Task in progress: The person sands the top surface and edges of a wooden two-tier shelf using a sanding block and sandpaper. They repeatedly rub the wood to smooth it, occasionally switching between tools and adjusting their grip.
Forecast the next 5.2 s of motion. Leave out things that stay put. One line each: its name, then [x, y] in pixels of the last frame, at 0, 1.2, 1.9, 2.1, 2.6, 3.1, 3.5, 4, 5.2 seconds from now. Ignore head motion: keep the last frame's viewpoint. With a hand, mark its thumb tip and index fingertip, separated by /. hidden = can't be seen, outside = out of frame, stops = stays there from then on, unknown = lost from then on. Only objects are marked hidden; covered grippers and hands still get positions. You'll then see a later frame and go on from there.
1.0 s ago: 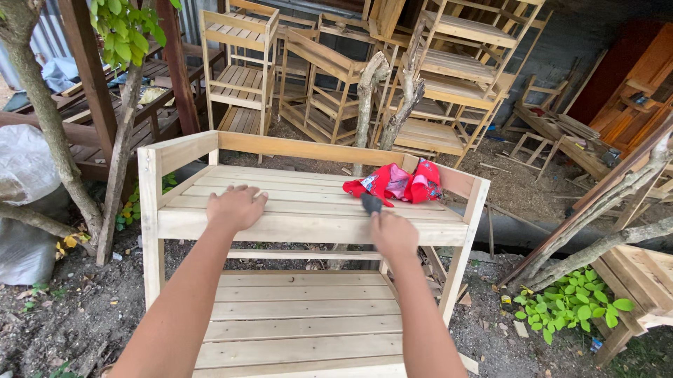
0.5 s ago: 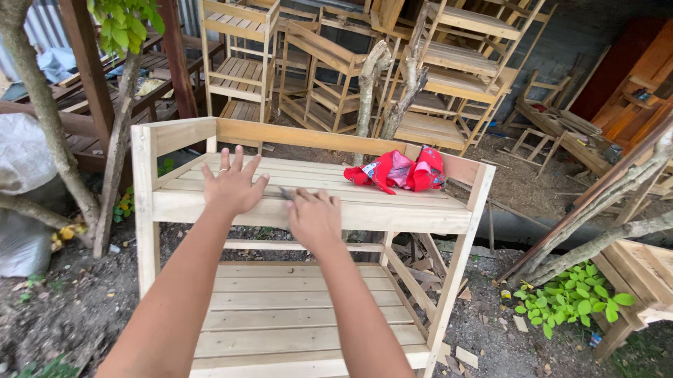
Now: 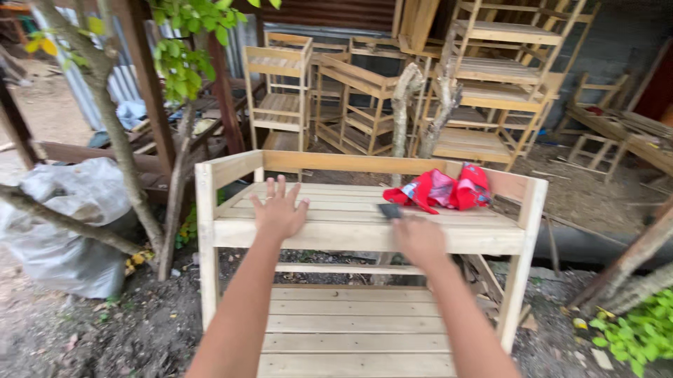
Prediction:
black sandpaper with yellow backing: [391, 212] [402, 207] [427, 212] [408, 215] [341, 217] [440, 218] [365, 235] [454, 232] [537, 228]
left hand: [309, 197]/[299, 177] [307, 191]/[303, 176] [305, 200]/[298, 197] [304, 199]/[299, 203] [302, 199]/[297, 200] [302, 199]/[297, 201] [301, 199]/[296, 204] [317, 200]/[310, 185] [489, 221]/[486, 200]
right hand: [392, 221]/[400, 229] [401, 209]/[403, 210] [427, 214]/[430, 219] [411, 216]/[413, 218] [344, 218]/[348, 221] [444, 217]/[445, 219] [349, 245]/[342, 209] [429, 227]/[439, 196] [537, 231]/[549, 211]

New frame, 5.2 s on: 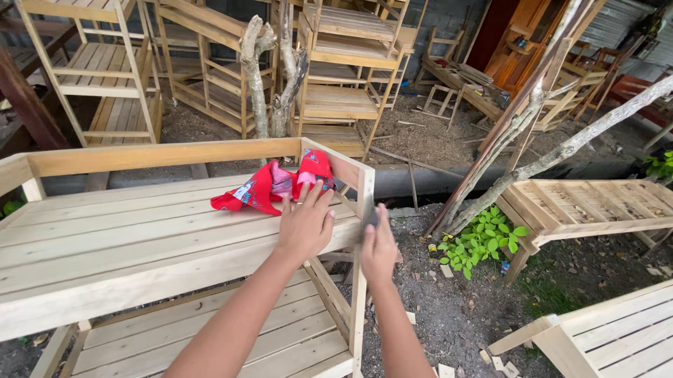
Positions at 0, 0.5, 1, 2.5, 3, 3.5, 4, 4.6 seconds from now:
black sandpaper with yellow backing: [370, 217] [366, 209] [278, 220] [239, 240] [267, 264] hidden hidden hidden
left hand: [330, 212]/[328, 188] [335, 208]/[336, 185] [276, 198]/[281, 185] [148, 258]/[140, 223] [183, 346]/[137, 287] outside unknown
right hand: [371, 218]/[380, 196] [361, 212]/[371, 185] [291, 196]/[274, 205] [218, 256]/[221, 219] [279, 311]/[309, 223] outside/[324, 371] outside outside

